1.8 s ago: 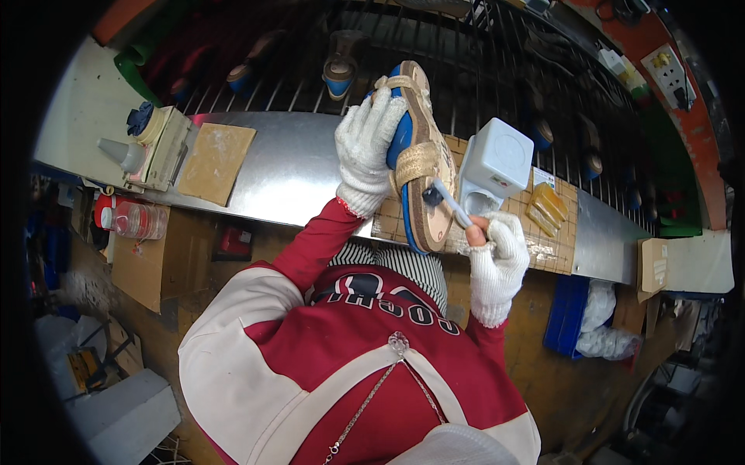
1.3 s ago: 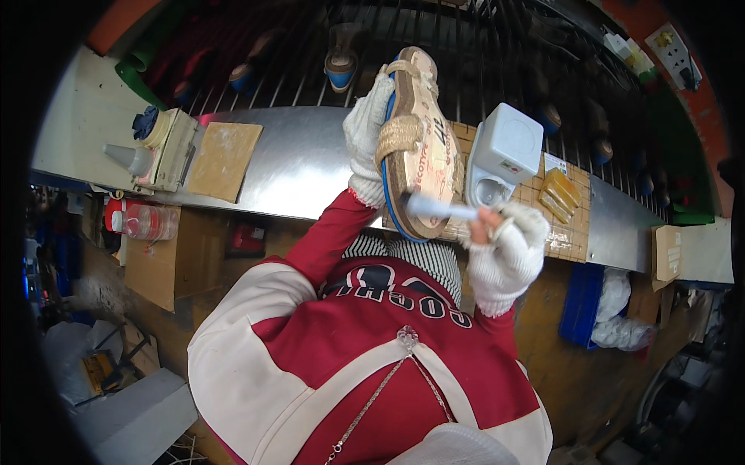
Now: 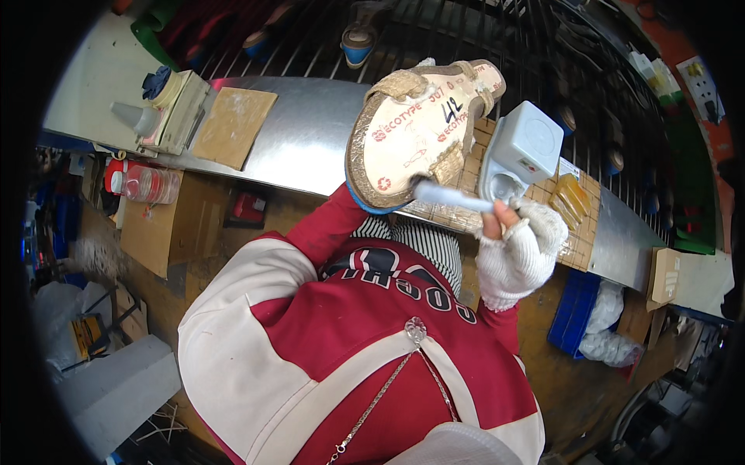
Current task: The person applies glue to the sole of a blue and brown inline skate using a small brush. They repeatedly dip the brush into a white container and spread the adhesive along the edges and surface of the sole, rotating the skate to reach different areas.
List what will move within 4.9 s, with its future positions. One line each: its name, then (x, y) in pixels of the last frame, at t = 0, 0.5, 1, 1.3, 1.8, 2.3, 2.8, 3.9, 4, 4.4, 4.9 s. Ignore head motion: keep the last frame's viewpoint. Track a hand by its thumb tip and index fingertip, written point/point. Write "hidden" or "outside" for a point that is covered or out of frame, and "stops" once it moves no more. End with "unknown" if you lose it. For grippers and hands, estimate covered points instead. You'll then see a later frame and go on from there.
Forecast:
tan-strapped sandal on blue last: (419, 130) (414, 131) (382, 142) (367, 155) (429, 161) (446, 175) (447, 170) (444, 170) (442, 167) (438, 151) (442, 149)
small white glue brush: (456, 199) (450, 217) (516, 207) (513, 205) (523, 182) (490, 150) (501, 127) (484, 170) (481, 173) (471, 193) (498, 155)
left hand: (439, 133)/(428, 88) (452, 145)/(442, 94) (329, 103)/(378, 96) (355, 138)/(383, 135) (409, 121)/(434, 131) (442, 158)/(450, 154) (447, 154)/(453, 150) (434, 120)/(447, 133) (432, 116)/(448, 129) (424, 103)/(443, 113) (426, 101)/(446, 109)
right hand: (475, 216)/(491, 204) (471, 224)/(488, 213) (526, 232)/(531, 229) (527, 226)/(532, 226) (532, 207)/(543, 202) (505, 178)/(515, 172) (518, 152)/(527, 143) (500, 188)/(510, 181) (496, 192)/(507, 185) (488, 211)/(499, 201) (511, 179)/(525, 173)

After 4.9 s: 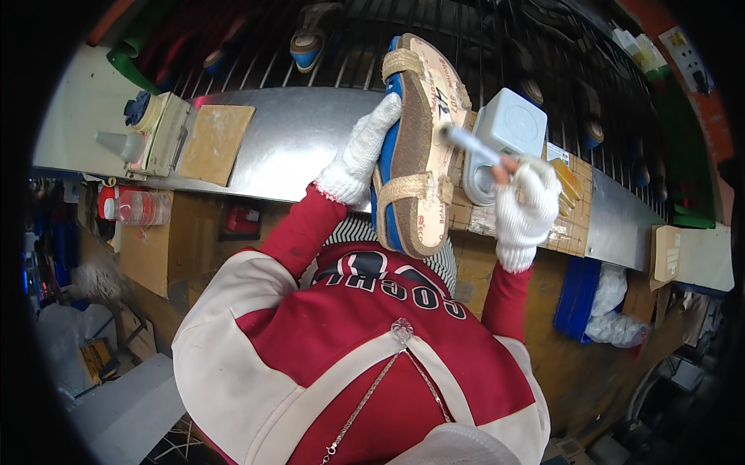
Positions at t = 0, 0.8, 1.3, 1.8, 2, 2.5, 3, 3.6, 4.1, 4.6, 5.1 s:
tan-strapped sandal on blue last: (417, 145) (373, 130) (379, 133) (388, 134) (391, 134) (397, 144) (400, 140) (381, 76) (387, 44) stops
black-strapped sandal on blue last: (527, 81) (527, 81) (527, 81) (527, 81) (527, 81) (527, 81) (527, 81) (527, 81) (527, 81) (506, 73) (519, 65)
small white glue brush: (475, 145) (435, 190) (416, 225) (416, 204) (405, 232) (404, 235) (416, 181) (507, 141) (560, 158) (531, 70) (520, 75)
left hand: (393, 99)/(419, 104) (349, 99)/(370, 99) (343, 82)/(374, 81) (359, 79)/(398, 83) (361, 81)/(401, 84) (357, 92)/(408, 93) (366, 95)/(412, 96) (378, 77)/(400, 87) (371, 52)/(391, 49) (385, 67)/(416, 76) (421, 71)/(452, 82)
right hand: (490, 169)/(505, 161) (454, 211)/(463, 201) (440, 227)/(449, 217) (448, 215)/(455, 209) (440, 231)/(445, 226) (435, 230)/(445, 222) (450, 196)/(459, 190) (513, 167)/(521, 162) (561, 175)/(557, 176) (515, 83)/(530, 89) (537, 46)/(534, 55)

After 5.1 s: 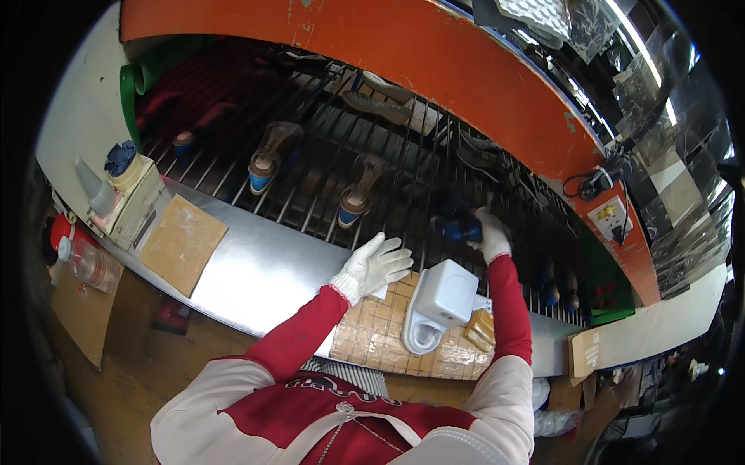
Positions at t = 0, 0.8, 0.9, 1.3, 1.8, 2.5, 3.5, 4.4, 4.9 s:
black-strapped sandal on blue last: (459, 227) (359, 343) (359, 350) (356, 352) (284, 293) (321, 310) (393, 323) (398, 324) (397, 316)
small white glue brush: (459, 240) (434, 282) (416, 278) (445, 295) (440, 344) (434, 347) (460, 279) (460, 301) (437, 325)
left hand: (380, 233)/(400, 241) (336, 388)/(370, 333) (337, 397)/(370, 342) (338, 401)/(362, 346) (271, 320)/(279, 269) (349, 310)/(341, 283) (391, 324)/(402, 327) (393, 319)/(404, 322) (398, 318)/(400, 311)
right hand: (478, 209)/(472, 215) (394, 351)/(411, 300) (374, 346)/(396, 302) (409, 330)/(416, 318) (449, 360)/(454, 360) (447, 355)/(442, 357) (468, 308)/(480, 301) (466, 321)/(478, 314) (442, 345)/(444, 340)

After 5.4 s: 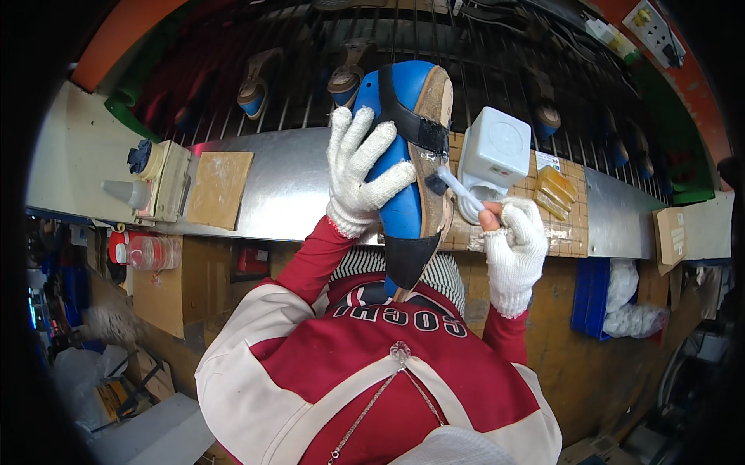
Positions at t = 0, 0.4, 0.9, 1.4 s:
small white glue brush: (459, 189) (460, 165) (455, 184) (454, 218)
left hand: (412, 178)/(416, 170) (404, 178)/(415, 176) (404, 172)/(406, 160) (410, 166)/(405, 148)
right hand: (479, 216)/(486, 206) (484, 191)/(496, 183) (474, 203)/(482, 193) (471, 229)/(475, 221)

